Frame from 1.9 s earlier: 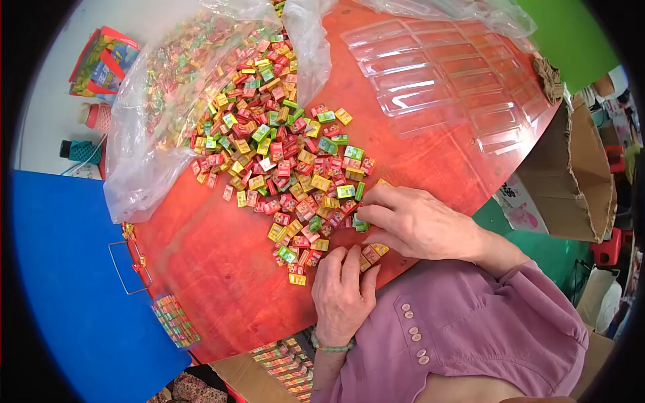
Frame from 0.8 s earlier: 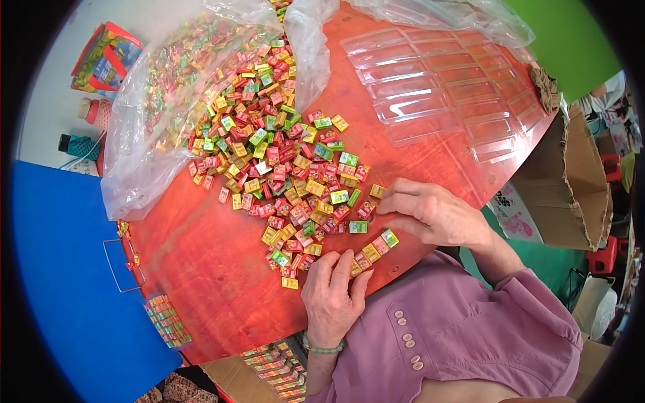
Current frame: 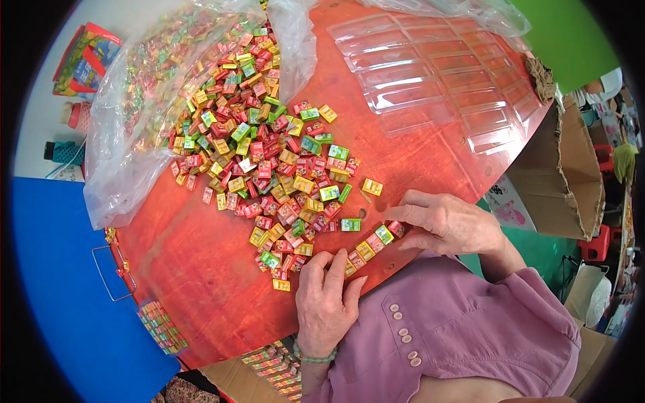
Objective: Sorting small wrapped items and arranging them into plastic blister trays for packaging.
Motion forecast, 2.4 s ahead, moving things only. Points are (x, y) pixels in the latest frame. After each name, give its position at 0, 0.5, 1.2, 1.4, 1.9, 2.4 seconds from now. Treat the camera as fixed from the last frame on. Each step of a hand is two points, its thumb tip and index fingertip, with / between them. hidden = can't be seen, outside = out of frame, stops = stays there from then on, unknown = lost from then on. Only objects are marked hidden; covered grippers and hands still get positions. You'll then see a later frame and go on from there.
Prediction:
row of small wrapped candy boxes: (369, 248) (366, 249) (386, 204) (406, 135) (406, 117) (407, 118)
single clear blister tray: (420, 146) (420, 146) (420, 146) (420, 146) (420, 146) (408, 118)
left hand: (360, 277)/(343, 251) (356, 272)/(344, 249) (372, 222)/(365, 202) (391, 153)/(388, 134) (397, 132)/(391, 107) (396, 159)/(387, 122)
right hand: (404, 244)/(387, 215) (392, 253)/(374, 230) (403, 213)/(401, 190) (418, 149)/(418, 126) (419, 129)/(418, 105) (423, 154)/(425, 113)

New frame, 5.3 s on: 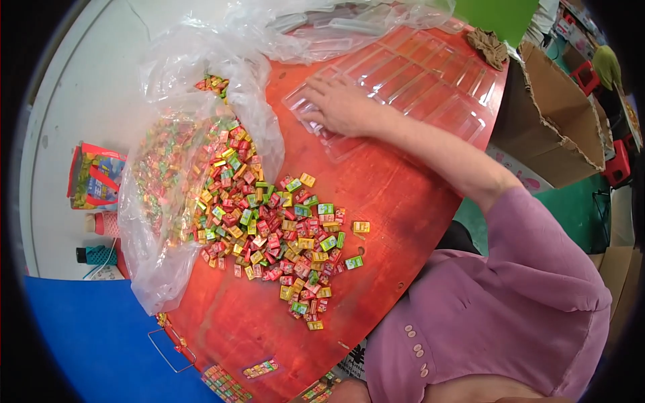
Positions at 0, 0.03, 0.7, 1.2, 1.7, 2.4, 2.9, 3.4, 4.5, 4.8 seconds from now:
set of clear plastic blister trays: (333, 113) (331, 114) (361, 156) (367, 163) stops
right hand: (302, 124)/(302, 96) (300, 119)/(300, 92) (326, 161)/(323, 131) (359, 230)/(353, 218) (359, 293)/(341, 285) (367, 306)/(351, 297) (366, 293)/(360, 285) (351, 287)/(336, 271) (369, 294)/(348, 296) (367, 298)/(349, 298)

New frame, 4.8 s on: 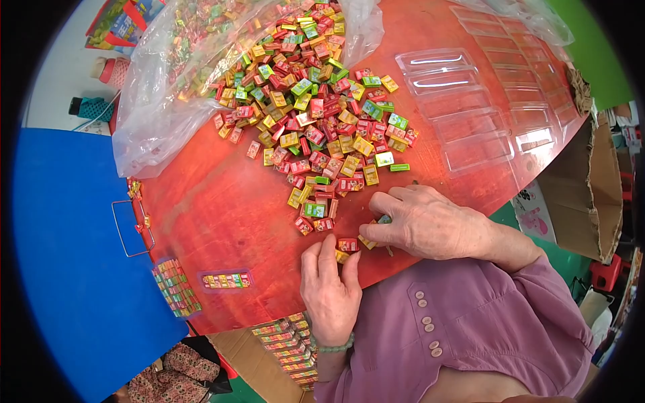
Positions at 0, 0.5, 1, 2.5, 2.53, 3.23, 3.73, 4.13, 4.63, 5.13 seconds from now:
row of small wrapped candy boxes: (346, 250) (358, 240) (367, 235) (376, 236) (377, 235) (385, 236) (486, 176) (487, 176) (485, 154) (484, 165)
left hand: (354, 256)/(334, 238) (358, 252)/(344, 226) (365, 249)/(356, 225) (368, 250)/(357, 227) (369, 250)/(357, 227) (372, 249)/(363, 229) (463, 191)/(463, 168) (465, 193)/(465, 168) (468, 173)/(464, 147) (465, 193)/(462, 158)
right hand: (387, 244)/(369, 235) (386, 252)/(366, 225) (391, 243)/(385, 221) (410, 237)/(394, 209) (409, 238)/(393, 209) (409, 238)/(408, 228) (487, 190)/(481, 167) (487, 190)/(482, 168) (488, 168)/(483, 148) (486, 186)/(488, 159)

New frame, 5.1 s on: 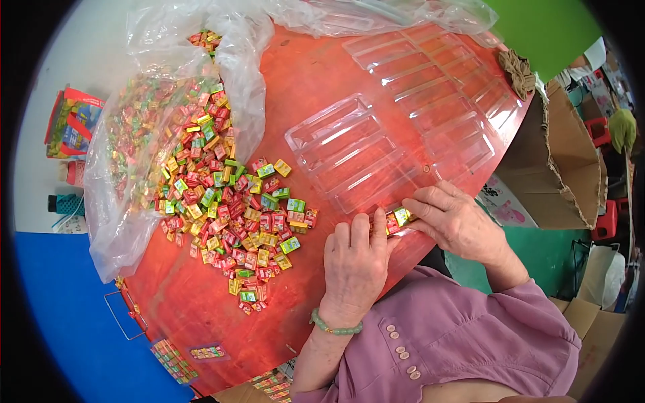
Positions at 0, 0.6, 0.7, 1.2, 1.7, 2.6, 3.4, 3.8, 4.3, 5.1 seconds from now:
row of small wrapped candy boxes: (395, 220) (385, 225) (384, 227) (384, 224) (320, 285) (237, 350) (210, 348) stops
single clear blister tray: (395, 222) (387, 226) (386, 228) (385, 226) (320, 287) (237, 350) (210, 348) stops
left hand: (392, 243)/(378, 211) (389, 259)/(366, 225) (392, 264)/(366, 227) (395, 261)/(363, 219) (381, 267)/(367, 236) (252, 363)/(235, 354) (293, 302)/(264, 280) (296, 318)/(267, 304) (306, 316)/(280, 306) (319, 317)/(295, 309)
right hand: (413, 230)/(408, 204) (402, 259)/(398, 209) (399, 265)/(396, 210) (399, 267)/(398, 209) (401, 290)/(385, 240) (360, 326)/(340, 286) (319, 290)/(289, 264) (340, 298)/(313, 277) (333, 288)/(315, 264) (346, 288)/(332, 265)

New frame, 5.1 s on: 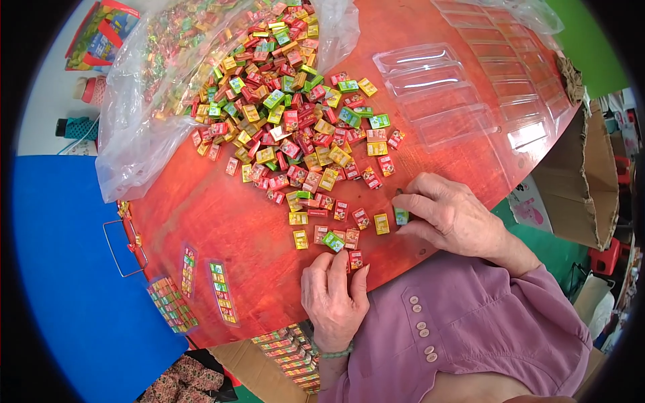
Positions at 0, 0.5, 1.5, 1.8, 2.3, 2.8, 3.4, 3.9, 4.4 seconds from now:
row of small wrapped candy boxes: (354, 260) (357, 259) (334, 241) (341, 246) (361, 266) (363, 255) stops
left hand: (365, 265)/(341, 252) (363, 269)/(353, 246) (338, 254)/(316, 241) (345, 258)/(325, 245) (362, 275)/(345, 259) (358, 271)/(344, 254) stops
right hand: (404, 235)/(396, 205) (398, 239)/(386, 205) (361, 231)/(347, 220) (364, 244)/(350, 233) (392, 270)/(369, 255) (392, 262)/(361, 233) (401, 227)/(383, 213) (398, 249)/(377, 218) (389, 259)/(375, 235)

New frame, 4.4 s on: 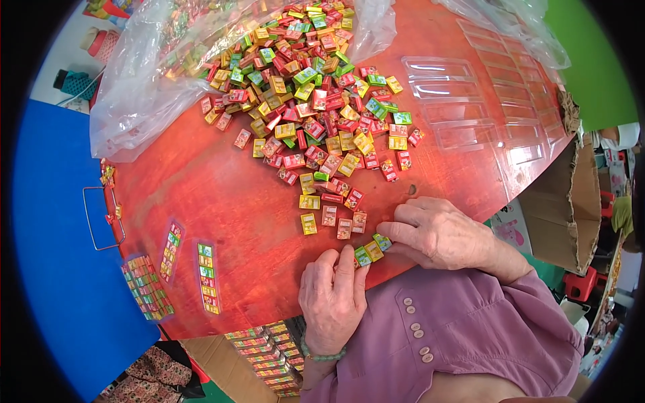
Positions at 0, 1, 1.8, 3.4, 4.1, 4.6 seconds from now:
row of small wrapped candy boxes: (371, 251) (375, 249) (372, 251) (466, 123) (458, 114) (463, 123)
left hand: (363, 267)/(348, 246) (366, 269)/(350, 243) (370, 257)/(359, 240) (455, 141)/(448, 132) (460, 148)/(446, 114) (463, 161)/(452, 128)
right hand: (393, 256)/(382, 230) (419, 228)/(402, 207) (389, 258)/(386, 239) unknown

